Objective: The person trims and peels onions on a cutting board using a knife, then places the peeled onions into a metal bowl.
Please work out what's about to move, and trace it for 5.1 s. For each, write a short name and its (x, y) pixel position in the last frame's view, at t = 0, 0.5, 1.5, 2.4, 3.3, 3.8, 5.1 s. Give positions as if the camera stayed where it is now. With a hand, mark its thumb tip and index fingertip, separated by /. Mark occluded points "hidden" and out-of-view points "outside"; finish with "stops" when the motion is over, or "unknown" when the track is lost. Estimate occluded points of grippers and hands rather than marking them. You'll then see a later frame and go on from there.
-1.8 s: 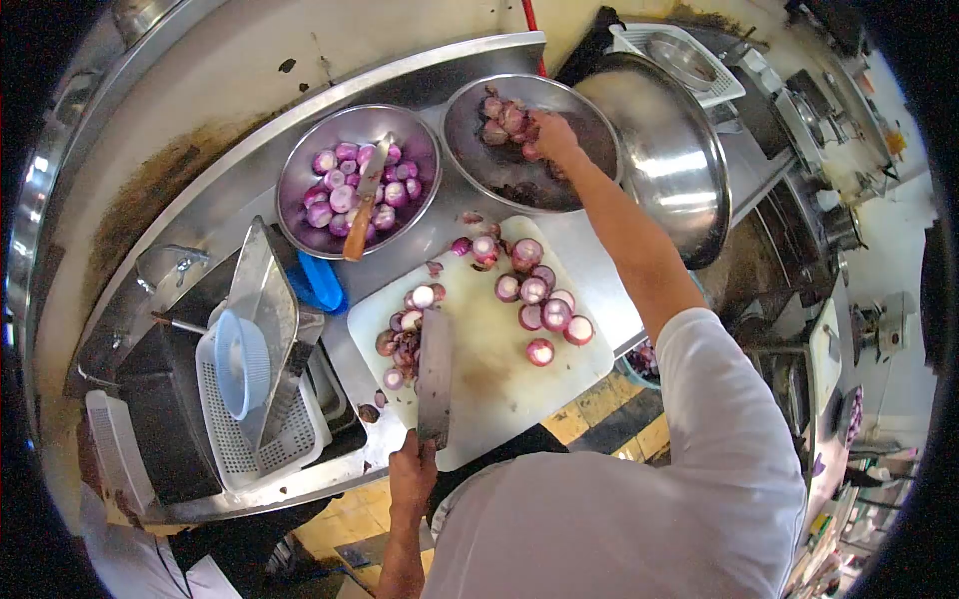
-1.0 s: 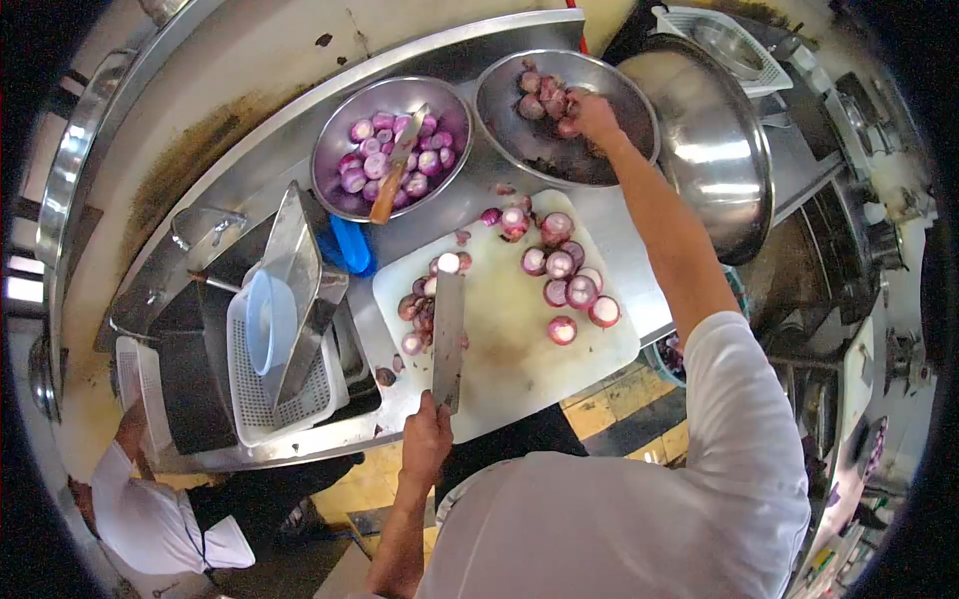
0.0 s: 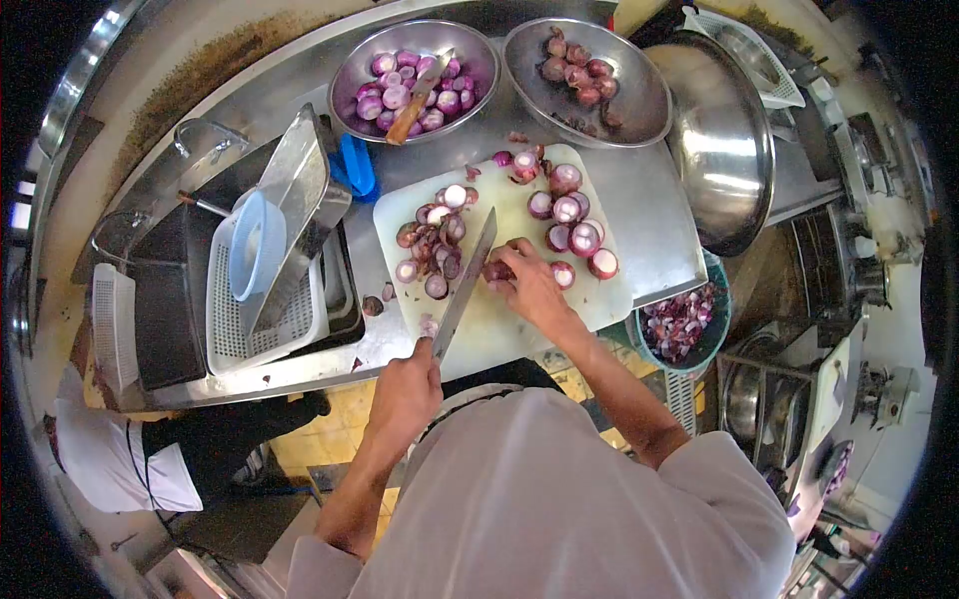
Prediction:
steel cleaver: (466, 285) (486, 257) (467, 290) (474, 303) (477, 269) (492, 289) (374, 274)
red onion: (498, 271) (504, 282) (504, 275) (505, 275) (527, 291) (591, 292) (592, 291)
pile of onion trimmings: (433, 243) (433, 243) (433, 243) (433, 243) (433, 243) (433, 243) (455, 260)
left hand: (433, 364)/(428, 350) (458, 334)/(456, 318) (438, 365)/(432, 353) (439, 386)/(434, 368) (454, 329)/(448, 317) (459, 350)/(451, 343) (372, 327)/(374, 328)
right hand: (497, 287)/(497, 261) (503, 301)/(505, 274) (509, 283)/(509, 263) (510, 278)/(508, 261) (524, 305)/(540, 280) (587, 310)/(600, 295) (451, 282)/(465, 227)

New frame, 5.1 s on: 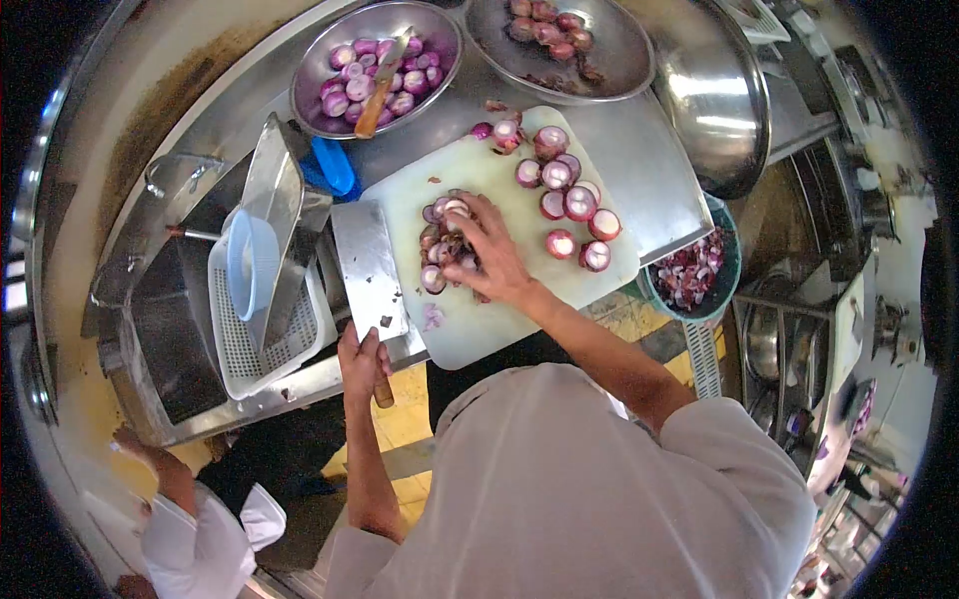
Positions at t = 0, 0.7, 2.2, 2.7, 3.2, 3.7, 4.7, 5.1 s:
steel cleaver: (369, 273) (441, 238) (408, 268) (403, 255) (433, 252) (446, 253) (413, 239) (425, 249)
red onion: hidden hidden (544, 31) (470, 194) (472, 231) stops
pile of onion trimmings: (448, 244) (457, 222) hidden hidden hidden hidden hidden hidden
left hand: (376, 327)/(378, 327) (458, 303)/(455, 299) (417, 346)/(413, 352) (410, 330)/(401, 333) (419, 336)/(413, 323) (437, 344)/(429, 338) (406, 317)/(398, 312) (417, 327)/(411, 323)
right hand: (446, 271)/(451, 212) (444, 259)/(464, 203) (545, 43)/(535, 19) (465, 220)/(460, 176) (474, 246)/(466, 217) (474, 251)/(467, 221) (473, 237)/(474, 217) (469, 221)/(477, 210)

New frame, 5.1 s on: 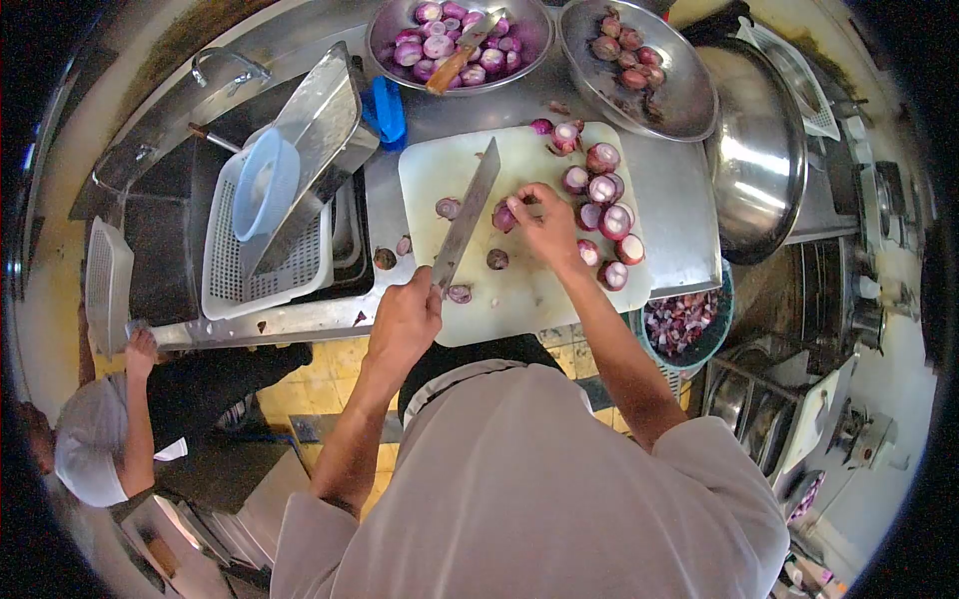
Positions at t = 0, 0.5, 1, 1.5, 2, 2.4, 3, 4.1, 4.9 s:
steel cleaver: (466, 217) (477, 234) (498, 209) (478, 202) (473, 202) (474, 199) (478, 257) (499, 207) (475, 231)
red onion: (505, 217) (505, 220) (507, 220) (522, 227) (547, 162) stops
red onion: (634, 78) (634, 78) (634, 78) (634, 78) (634, 78) (631, 76) (599, 113) (501, 234) (507, 232)
left hand: (435, 292)/(429, 286) (437, 316)/(432, 307) (463, 290)/(459, 281) (447, 262)/(442, 249) (450, 266)/(440, 265) (448, 270)/(443, 265) (434, 315)/(427, 311) (463, 290)/(459, 279) (438, 310)/(433, 298)
right hand: (512, 205)/(522, 198) (518, 217)/(514, 199) (519, 218)/(514, 203) (529, 241)/(537, 223) (594, 120)/(592, 105) (625, 71)/(646, 69) (603, 123)/(600, 101) (500, 248)/(506, 226) (509, 246)/(513, 222)

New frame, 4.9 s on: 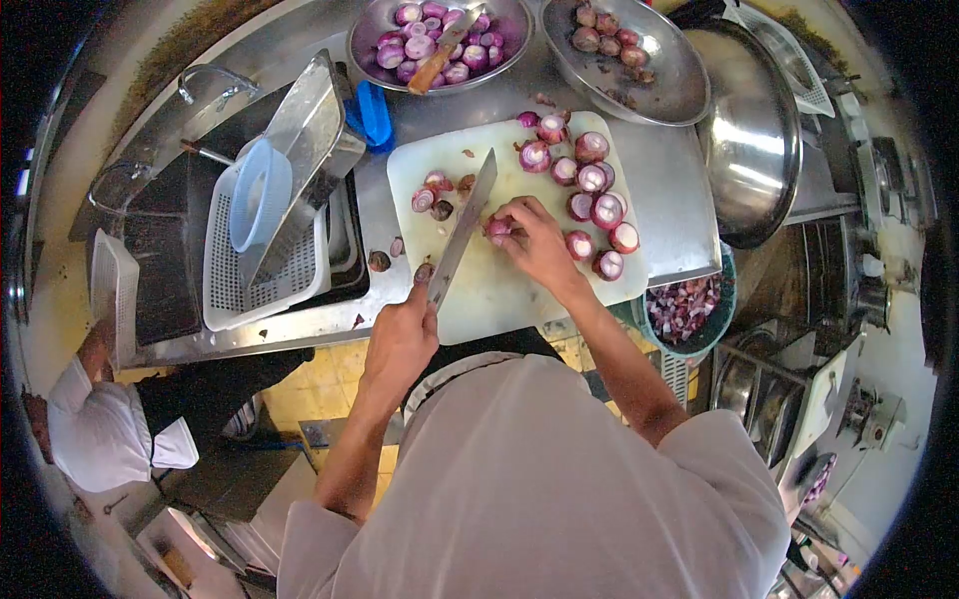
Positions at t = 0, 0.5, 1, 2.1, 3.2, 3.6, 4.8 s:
steel cleaver: (463, 229) (486, 212) (473, 225) (456, 229) (496, 213) (460, 232) (476, 242)
red onion: (498, 228) (500, 234) (541, 186) stops
red onion: (634, 55) (634, 55) (634, 55) (589, 134) (499, 244) (508, 239) (545, 219)
left hand: (430, 310)/(425, 298) (459, 290)/(455, 280) (449, 292)/(440, 286) (433, 299)/(425, 299) (465, 298)/(462, 286) (438, 302)/(431, 290) (451, 310)/(445, 302)
right hand: (499, 241)/(502, 218) (498, 246)/(502, 224) (560, 188)/(561, 161) (621, 116)/(608, 100) (499, 260)/(502, 235) (508, 255)/(513, 222) (552, 241)/(553, 222)

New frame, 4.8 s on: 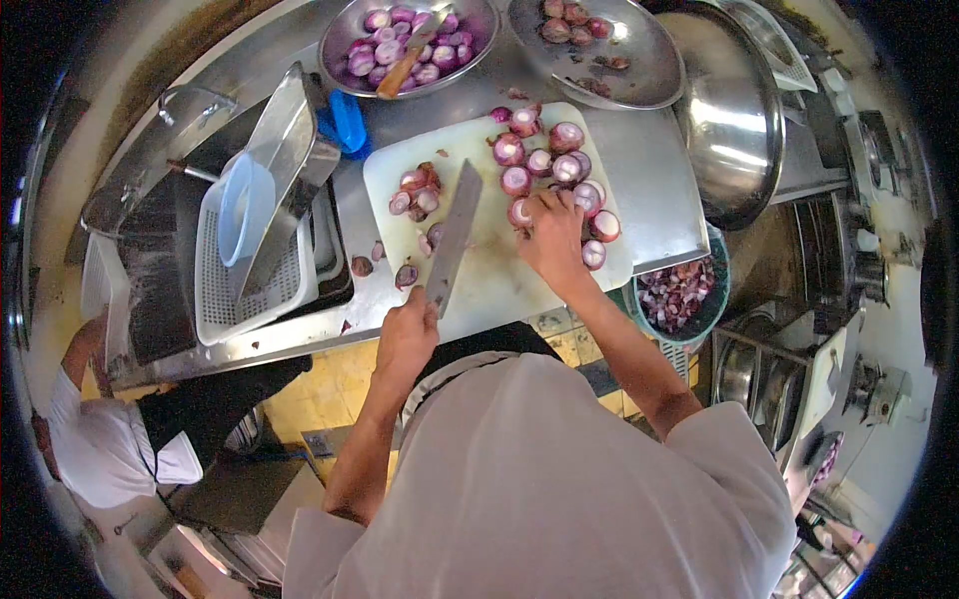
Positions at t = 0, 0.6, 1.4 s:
red onion: (556, 30) (556, 30) (581, 52)
right hand: (529, 233)/(529, 214) (576, 33)/(581, 18) (591, 43)/(573, 35)

